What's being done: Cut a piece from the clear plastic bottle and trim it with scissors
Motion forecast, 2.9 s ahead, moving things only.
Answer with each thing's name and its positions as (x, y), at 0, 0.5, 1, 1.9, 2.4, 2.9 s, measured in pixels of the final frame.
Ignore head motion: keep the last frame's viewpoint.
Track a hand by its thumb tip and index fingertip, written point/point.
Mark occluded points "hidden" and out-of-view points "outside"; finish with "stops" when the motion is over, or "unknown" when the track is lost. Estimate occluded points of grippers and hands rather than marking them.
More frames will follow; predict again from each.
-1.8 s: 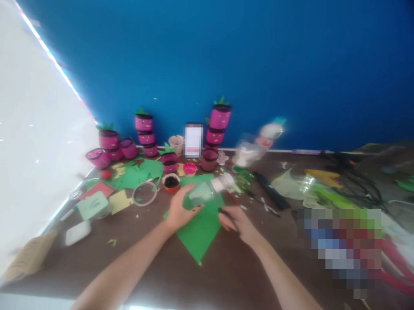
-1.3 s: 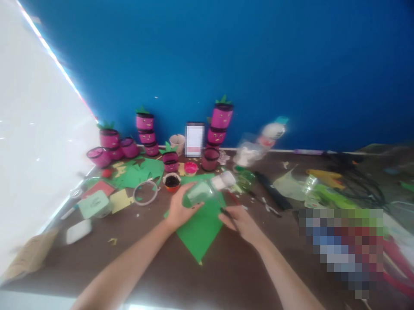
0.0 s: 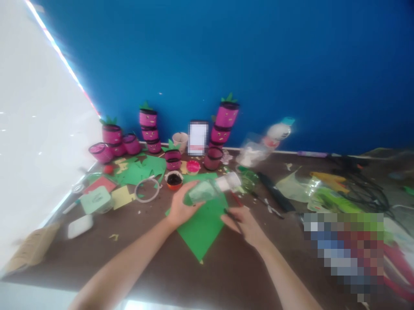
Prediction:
left hand: (202, 202)/(196, 184) (202, 202)/(199, 186) (204, 205)/(201, 188) (202, 202)/(200, 186) (204, 205)/(202, 189) (201, 208)/(184, 175)
right hand: (221, 215)/(228, 227) (221, 215)/(233, 227) (223, 216)/(231, 226) (220, 214)/(230, 226) (224, 217)/(228, 224) (220, 224)/(229, 228)

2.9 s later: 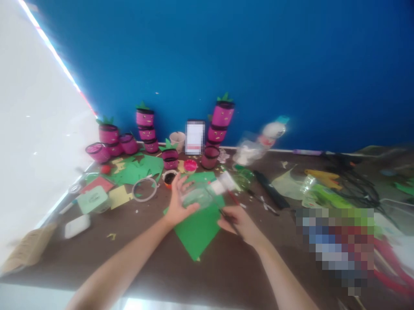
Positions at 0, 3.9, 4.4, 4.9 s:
left hand: (198, 206)/(181, 174) (202, 203)/(197, 183) (204, 207)/(201, 186) (202, 204)/(198, 184)

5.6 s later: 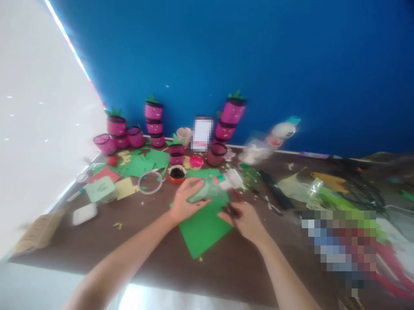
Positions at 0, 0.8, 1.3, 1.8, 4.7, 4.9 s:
large black-handled scissors: (232, 211) (231, 210) (232, 210) (229, 213) (272, 234) (272, 234)
black and yellow utility knife: (278, 190) (278, 190) (278, 190) (278, 190) (286, 189) (299, 209)
left hand: (208, 200)/(206, 181) (207, 206)/(210, 196) (208, 206)/(206, 188) (208, 200)/(194, 176) (202, 193)/(199, 181) (204, 196)/(200, 183)
right hand: (219, 214)/(229, 220) (218, 212)/(228, 210) (218, 211)/(232, 216) (218, 211)/(223, 223) (293, 198)/(291, 199) (309, 218)/(297, 215)

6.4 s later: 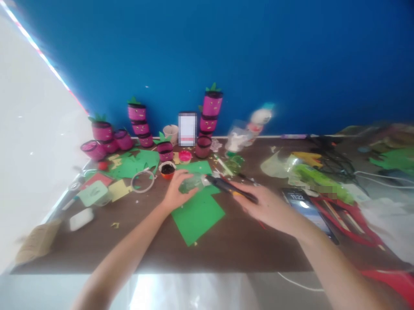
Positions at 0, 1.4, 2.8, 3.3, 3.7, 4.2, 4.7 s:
black and yellow utility knife: (232, 189) (237, 186) (234, 204) (237, 203) (222, 196) (216, 192) (213, 190)
large green sheet: (197, 216) (197, 216) (196, 218) (188, 206) stops
left hand: (195, 189)/(193, 177) (193, 185)/(188, 167) (213, 204)/(196, 201) (196, 192)/(194, 184) (192, 186)/(192, 175) stops
right hand: (236, 194)/(228, 182) (241, 190)/(235, 180) (236, 209)/(233, 210) (241, 214)/(238, 203) (231, 215)/(231, 194) (225, 210)/(224, 191) (223, 210)/(216, 191)

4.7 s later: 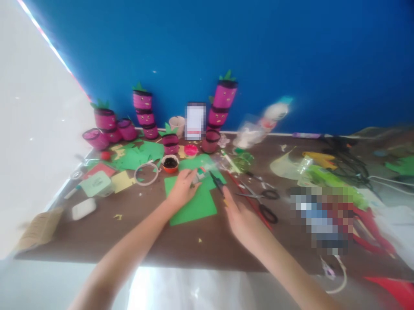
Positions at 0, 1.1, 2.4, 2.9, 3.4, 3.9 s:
right hand: (229, 208)/(223, 188) (231, 205)/(224, 185) (231, 188)/(223, 173) (231, 192)/(223, 175) (230, 193)/(224, 177) (233, 191)/(228, 175)

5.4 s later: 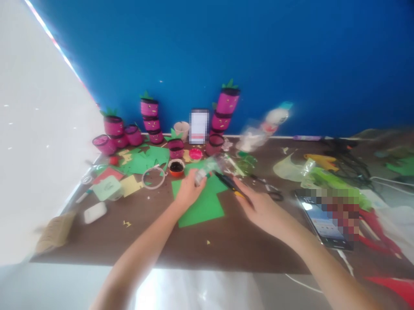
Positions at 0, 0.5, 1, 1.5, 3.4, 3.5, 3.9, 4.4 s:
clear plastic bottle with white cap: (206, 171) (208, 174) (207, 174) (202, 171) (195, 169) (193, 168) (184, 165) (180, 166)
black and yellow utility knife: (232, 186) (233, 188) (230, 189) (226, 186) (235, 185) (240, 185) (240, 193) (250, 199)
left hand: (204, 178)/(200, 171) (205, 184)/(204, 171) (206, 181)/(203, 171) (199, 172)/(196, 171) (193, 170)/(195, 174) (191, 171)/(194, 171) (189, 171)/(180, 165) (187, 171)/(172, 164)
right hand: (238, 194)/(231, 176) (240, 192)/(232, 179) (237, 196)/(230, 181) (235, 195)/(227, 180) (239, 194)/(238, 179) (243, 194)/(242, 183) (244, 202)/(242, 203) (251, 212)/(247, 202)

